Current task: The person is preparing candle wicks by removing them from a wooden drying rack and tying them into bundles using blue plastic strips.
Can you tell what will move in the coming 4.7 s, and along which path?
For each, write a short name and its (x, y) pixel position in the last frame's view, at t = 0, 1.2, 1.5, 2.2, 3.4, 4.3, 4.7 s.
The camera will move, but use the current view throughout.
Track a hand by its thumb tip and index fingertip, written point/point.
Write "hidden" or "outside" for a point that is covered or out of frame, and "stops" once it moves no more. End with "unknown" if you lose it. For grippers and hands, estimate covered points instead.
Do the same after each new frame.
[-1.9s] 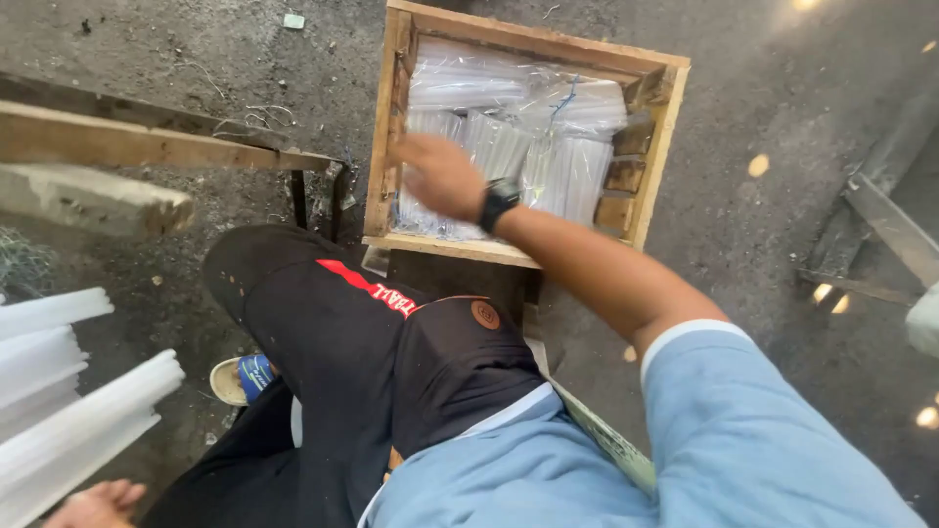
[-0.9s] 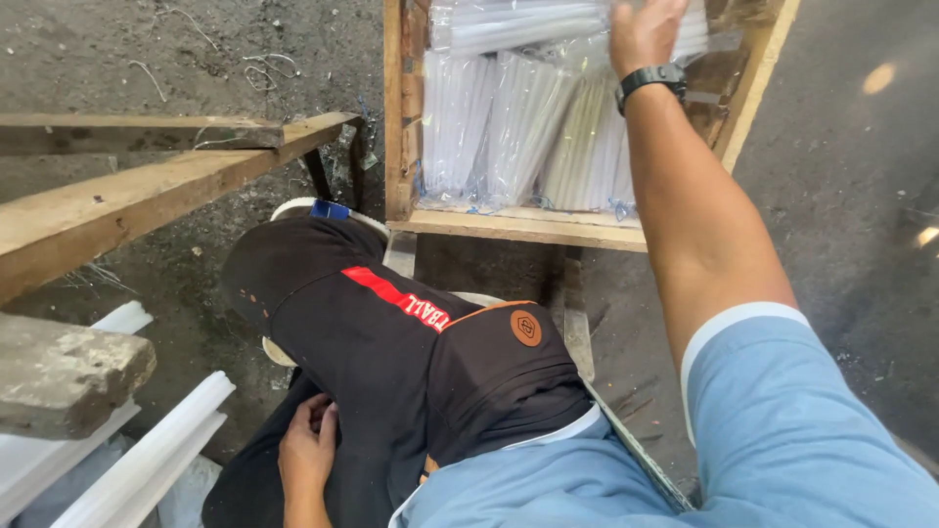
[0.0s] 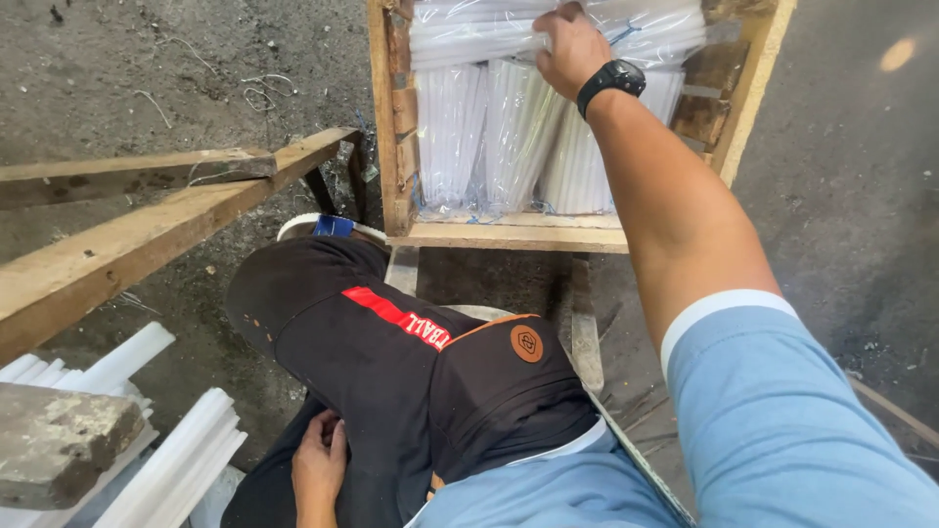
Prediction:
plastic-wrapped pack of white candles: (643, 32) (633, 97) (633, 97) hidden hidden hidden hidden
left hand: (339, 423)/(334, 414) (296, 517)/(285, 500) outside outside outside outside outside
right hand: (542, 51)/(541, 28) outside outside outside outside outside outside

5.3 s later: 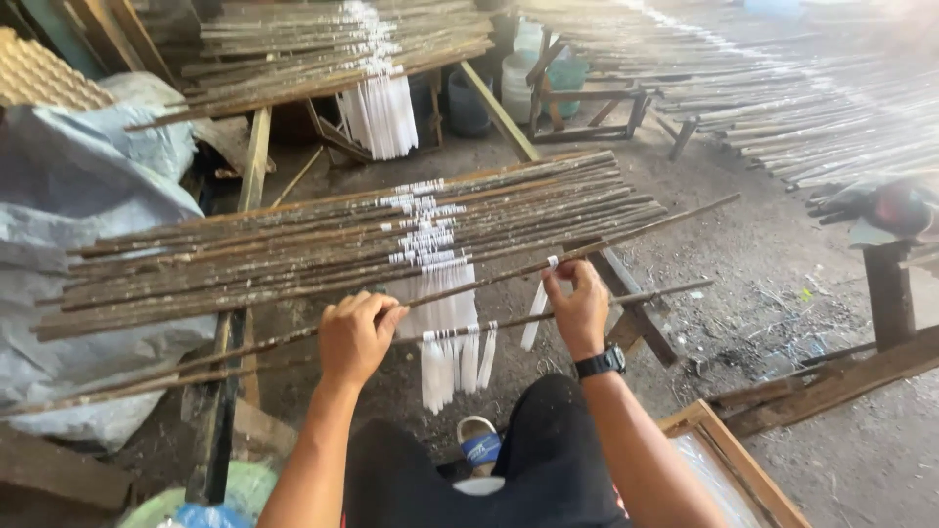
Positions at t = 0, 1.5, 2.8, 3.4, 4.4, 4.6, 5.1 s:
long wooden rod: (403, 305) (394, 276) outside hidden hidden hidden hidden
long wooden rod: (396, 342) (396, 342) (396, 342) (416, 333) (428, 347) stops
small bunch of white candles: (538, 308) (837, 291) (696, 406) (707, 383) (716, 349) (719, 349) (740, 330)
large bunch of white candles: (448, 367) (448, 367) (448, 367) (447, 366) (421, 370) (415, 381) (422, 378)
left hand: (404, 312)/(393, 310) (351, 292)/(332, 291) outside (435, 336)/(428, 326) (391, 355)/(382, 348) stops
right hand: (542, 272)/(557, 272) outside/(925, 230) (759, 341)/(756, 338) (751, 325)/(751, 333) (782, 274)/(781, 267) (781, 273)/(780, 266) (779, 255)/(776, 253)

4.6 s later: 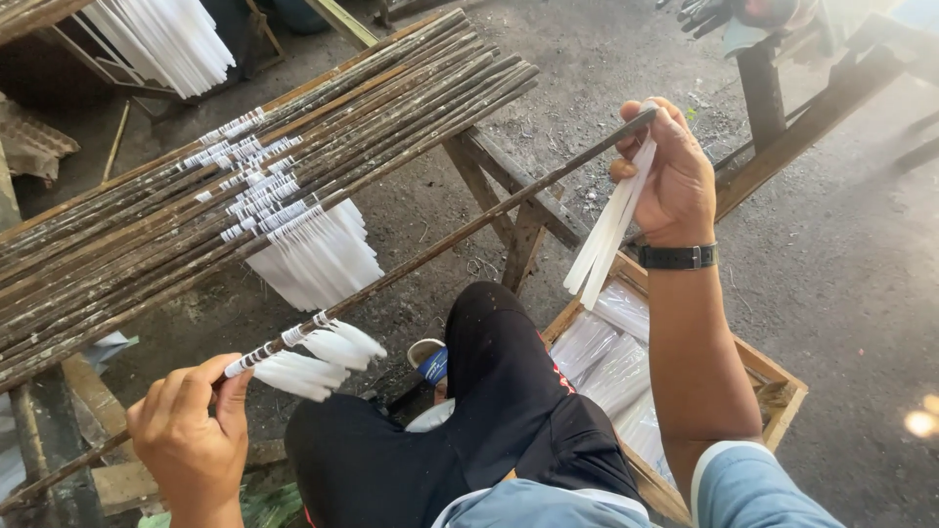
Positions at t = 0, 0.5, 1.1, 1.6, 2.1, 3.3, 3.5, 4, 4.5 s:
long wooden rod: (301, 333) (294, 333) (286, 318) (276, 318) (267, 331) (262, 336) (258, 339) (244, 346) (250, 342)
small bunch of white candles: (609, 230) (621, 210) (518, 222) (431, 274) (433, 269) (443, 279) stops
small bunch of white candles: hidden hidden hidden hidden hidden (397, 318) (423, 351) (419, 332) (417, 348)
large bunch of white candles: (311, 364) (316, 360) (298, 371) (339, 311) (332, 350) stops
left hand: (244, 367)/(234, 361) (245, 367)/(231, 359) (238, 353)/(227, 350) (290, 317)/(268, 318) (297, 327)/(271, 329) (302, 334)/(274, 334) stops
right hand: (657, 118)/(655, 110) (649, 99)/(646, 97) (553, 146)/(525, 133) (436, 237)/(427, 238) (449, 252)/(457, 234) (378, 300)/(375, 293) (362, 313)/(370, 299) (391, 296)/(400, 294) (400, 321)/(381, 309)

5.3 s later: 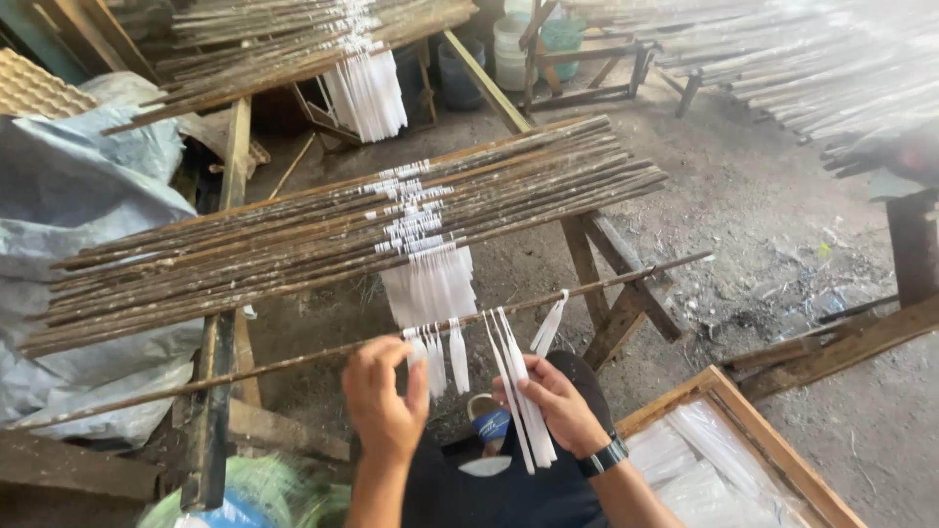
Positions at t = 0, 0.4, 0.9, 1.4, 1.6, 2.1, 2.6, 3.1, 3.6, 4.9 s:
long wooden rod: (381, 340) (381, 340) (381, 340) (381, 340) (381, 340) (381, 340) (381, 340) (381, 340) (367, 335) (360, 341)
small bunch of white candles: (549, 326) (549, 326) (549, 326) (564, 354) (559, 364) (558, 363) (547, 323) stops
small bunch of white candles: (521, 396) (512, 392) (502, 382) (510, 372) (511, 383) (503, 381) (499, 385) (500, 366) (522, 327) (522, 327)
left hand: (432, 358)/(420, 345) (505, 378)/(500, 363) (510, 357)/(501, 362) (515, 359)/(512, 360) (517, 364)/(517, 363) (510, 367)/(516, 363) (504, 365)/(516, 364) (473, 379)/(463, 366) (374, 338)/(356, 333) (369, 343)/(353, 338)
right hand: (522, 379)/(510, 362) (523, 378)/(507, 366) (550, 342)/(560, 325) (559, 344)/(550, 323) (560, 351)/(549, 327) (558, 354)/(553, 333) (555, 347)/(563, 324) (496, 349)/(487, 338) (550, 332)/(556, 307) (464, 369)/(456, 347)

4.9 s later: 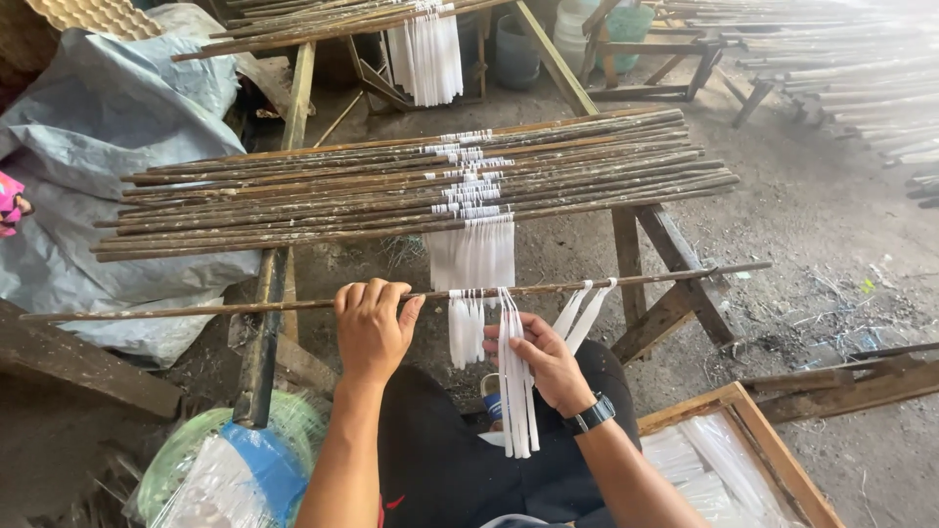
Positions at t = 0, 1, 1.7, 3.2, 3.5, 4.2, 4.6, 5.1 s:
long wooden rod: (403, 298) (412, 295) (414, 292) (439, 281) (439, 284) (441, 292) stops
frayed blue woven plastic piece: (267, 469) (267, 469) (267, 469) (267, 469) (267, 469) (200, 459) (454, 433) (500, 444)
left hand: (421, 298)/(404, 292) (426, 296)/(407, 290) (427, 296)/(408, 291) (416, 429)/(408, 424) (268, 490)/(264, 500) (188, 480)/(190, 473) (451, 492)/(456, 483) (457, 435)/(440, 423)
right hand: (509, 339)/(502, 317) (561, 338)/(551, 307) (619, 316)/(618, 292) (567, 281)/(572, 276) unknown

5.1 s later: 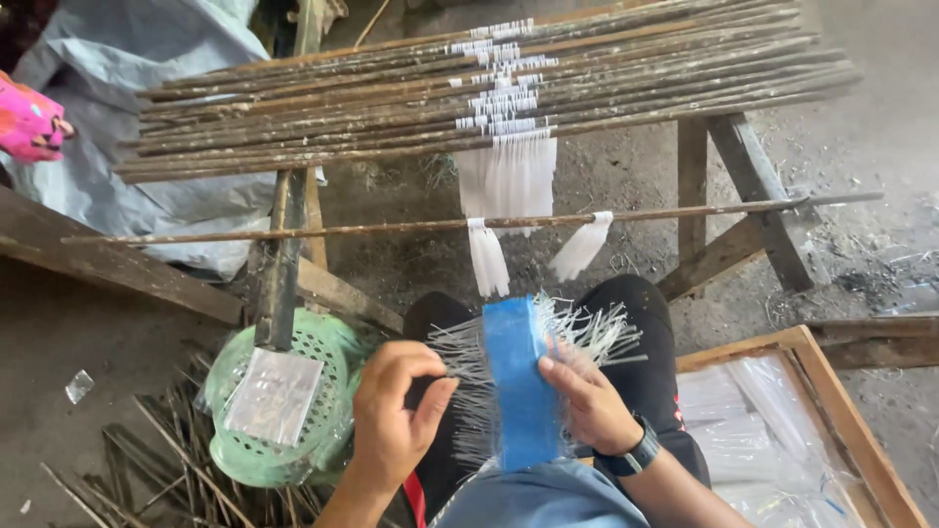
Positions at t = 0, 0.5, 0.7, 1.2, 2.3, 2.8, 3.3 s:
frayed blue woven plastic piece: (519, 381) (509, 373) (507, 376) (494, 360) (546, 368) (580, 353) (568, 355)
thin blue plastic strip: hidden hidden hidden hidden hidden (416, 335) (442, 366)
left hand: (460, 383)/(445, 368) (498, 349)/(502, 341) (503, 359)/(502, 357) (481, 344)/(477, 350) (533, 316)/(527, 296) (208, 360)/(185, 352) (431, 378)/(424, 369)
right hand: (550, 372)/(540, 341) (544, 359)/(525, 343) (539, 358)/(530, 350) (573, 329)/(571, 304) (558, 346)/(526, 336) (607, 311)/(588, 298) (572, 340)/(542, 346)

